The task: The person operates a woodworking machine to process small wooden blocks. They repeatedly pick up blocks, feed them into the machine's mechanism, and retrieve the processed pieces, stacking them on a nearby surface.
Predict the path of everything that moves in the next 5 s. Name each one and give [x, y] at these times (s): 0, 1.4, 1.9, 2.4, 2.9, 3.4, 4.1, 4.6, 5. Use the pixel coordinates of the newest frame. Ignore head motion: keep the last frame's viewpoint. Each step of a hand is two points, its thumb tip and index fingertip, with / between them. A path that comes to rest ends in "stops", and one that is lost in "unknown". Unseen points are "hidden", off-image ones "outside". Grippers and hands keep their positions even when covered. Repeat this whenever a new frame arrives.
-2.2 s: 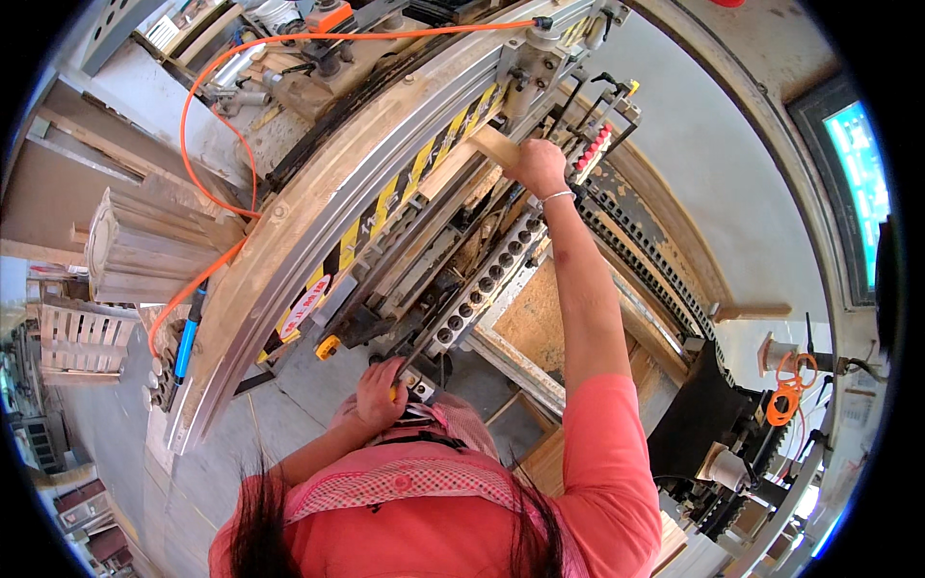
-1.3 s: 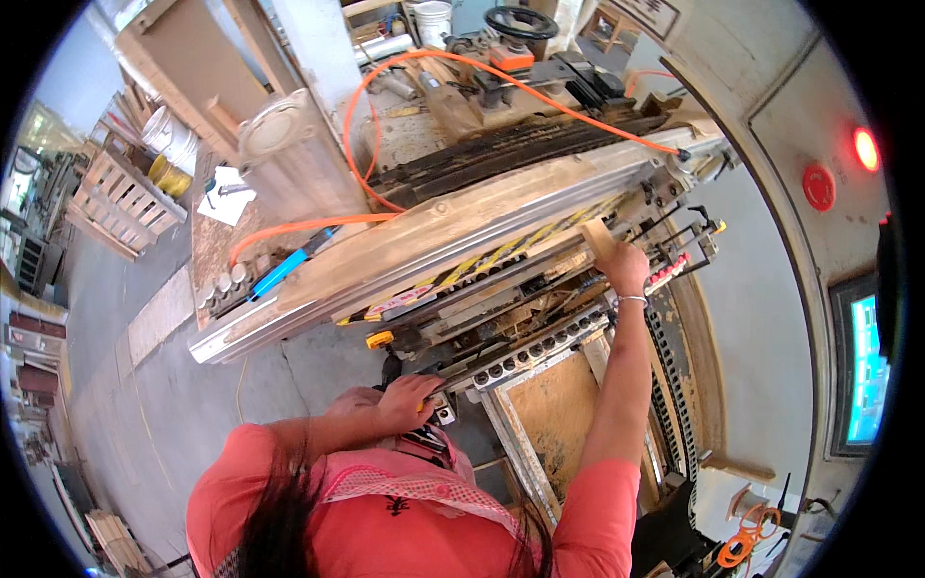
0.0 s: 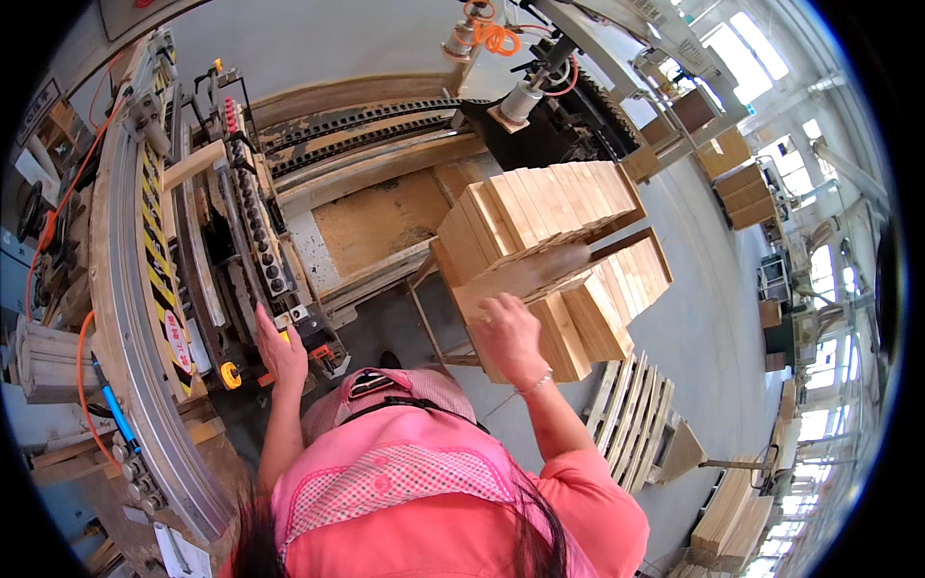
small wooden block: [194, 165] [194, 165] [190, 171] [198, 165] [241, 285] [262, 292] [233, 307] [258, 324] [267, 324]
small wooden block: hidden [348, 221] [196, 161] [204, 154] [257, 267] [275, 269] [267, 233] [246, 201] [215, 169]
left hand: [289, 327]/[258, 304] [298, 326]/[263, 307] [292, 325]/[264, 314] [283, 305]/[252, 303] [266, 277]/[253, 272] [280, 279]/[263, 276] [252, 299]/[242, 298] [266, 309]/[269, 307] [284, 310]/[267, 311]
right hand: [476, 322]/[484, 309] [378, 241]/[378, 216] [216, 167]/[216, 150] [227, 160]/[227, 146] [288, 280]/[278, 260] [301, 292]/[287, 282] [289, 245]/[280, 230] [270, 207]/[258, 189] [242, 174]/[236, 155]

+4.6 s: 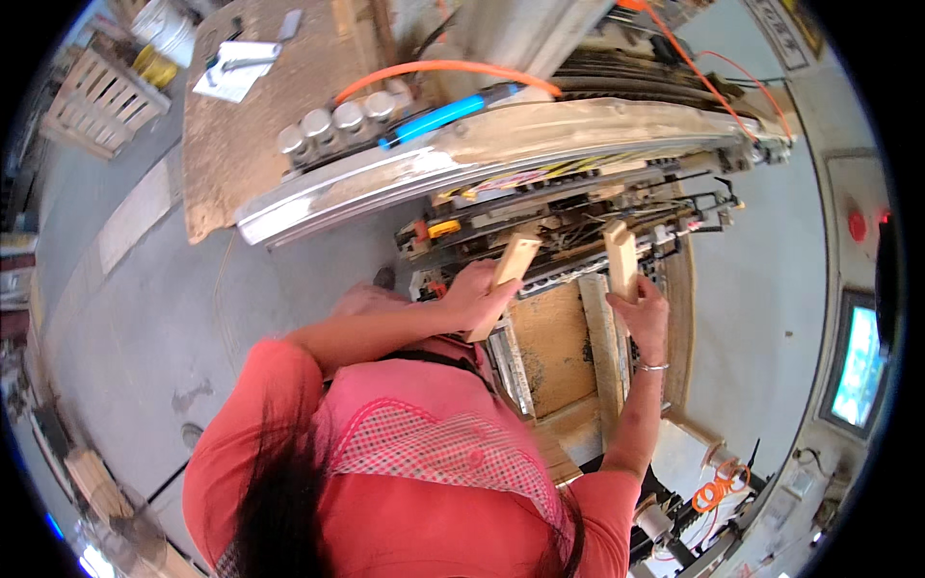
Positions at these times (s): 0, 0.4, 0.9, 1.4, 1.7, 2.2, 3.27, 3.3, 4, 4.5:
small wooden block: [623, 267] [659, 230] [663, 188] [649, 180] [649, 180] [649, 178] [655, 178] [654, 179] [652, 175] [656, 182]
left hand: [516, 287]/[515, 285] [509, 299]/[509, 278] [493, 302]/[497, 280] [489, 298]/[492, 285] [488, 298]/[488, 286] [487, 299]/[491, 282] [489, 299]/[490, 288] [488, 300]/[490, 287] [486, 303]/[490, 282] [491, 308]/[498, 284]
right hand: [613, 295]/[632, 282] [649, 263]/[667, 255] [661, 218]/[672, 215] [644, 203]/[660, 202] [643, 200]/[660, 203] [646, 200]/[659, 203] [652, 199]/[664, 200] [651, 199]/[663, 200] [647, 195]/[663, 198] [649, 206]/[664, 200]

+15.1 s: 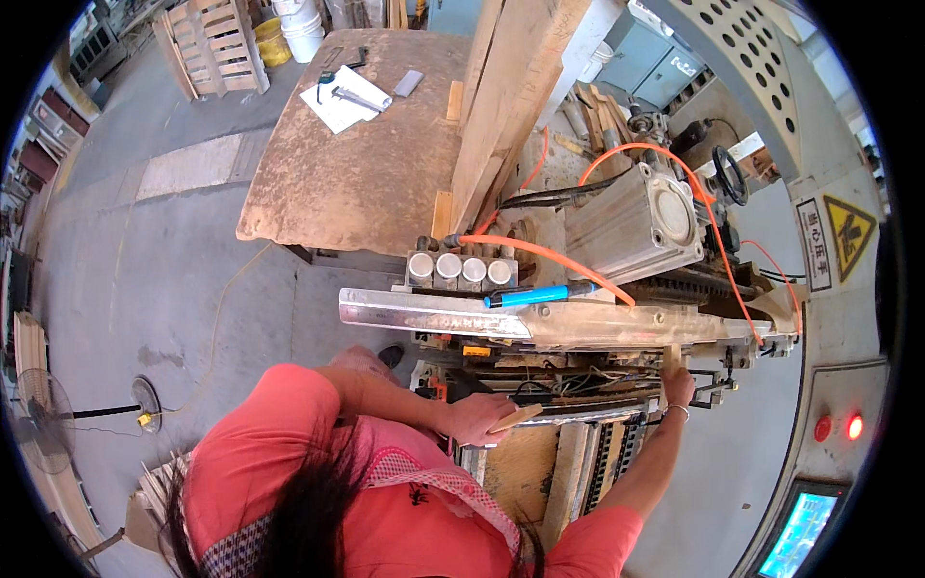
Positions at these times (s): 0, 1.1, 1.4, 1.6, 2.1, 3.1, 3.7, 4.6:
small wooden block: [512, 419] [519, 410] [531, 406] [530, 408] [532, 416] [477, 442] [463, 472] [487, 449]
small wooden block: [672, 367] [671, 359] [670, 359] [670, 359] [642, 405] [483, 453] [466, 483] [493, 461]
small wooden block: hidden hidden hidden hidden hidden hidden outside [500, 474]
left hand: [503, 433]/[519, 414] [514, 428]/[519, 408] [529, 426]/[534, 409] [534, 426]/[535, 418] [545, 413]/[552, 409] [478, 454]/[497, 448] [479, 481]/[482, 483] [497, 462]/[510, 457]
right hand: [661, 369]/[675, 375] [660, 367]/[675, 369] [660, 367]/[676, 368] [658, 367]/[674, 367] [629, 413]/[638, 412] [459, 451]/[486, 464] outside [472, 475]/[493, 472]

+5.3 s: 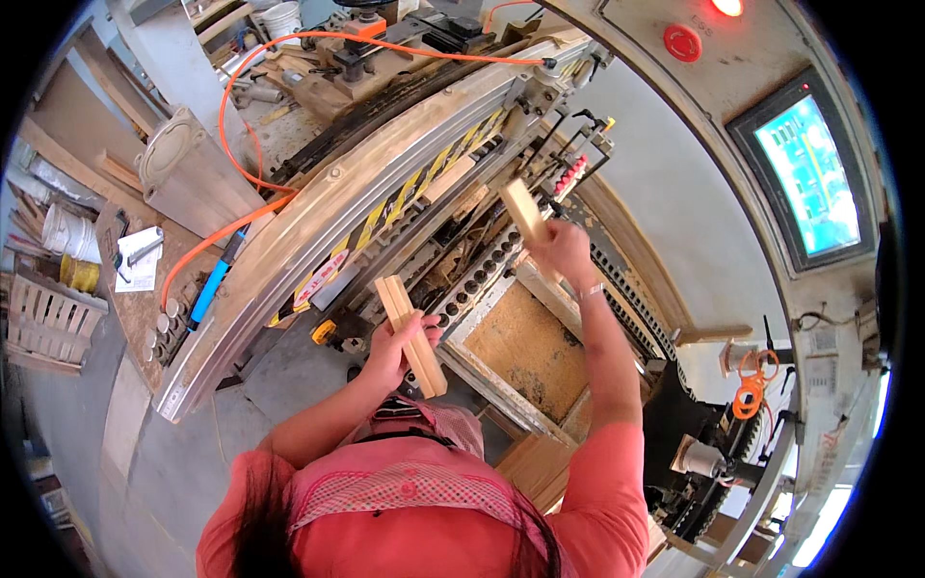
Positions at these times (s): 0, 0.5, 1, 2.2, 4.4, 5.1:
small wooden block: [405, 338] [403, 348] [398, 351] [404, 359] [244, 341] [251, 330]
small wooden block: [416, 334] [413, 344] [407, 348] [415, 356] [249, 334] [257, 323]
small wooden block: [528, 220] [503, 165] [504, 165] [498, 161] hidden hidden
left hand: [416, 315]/[423, 313] [409, 325]/[416, 327] [404, 328]/[412, 328] [413, 340]/[421, 337] [246, 325]/[233, 326] [253, 313]/[250, 317]
right hand: [525, 246]/[538, 239] [513, 188]/[526, 179] [511, 189]/[530, 181] [501, 183]/[520, 173] [524, 174]/[541, 167] unknown

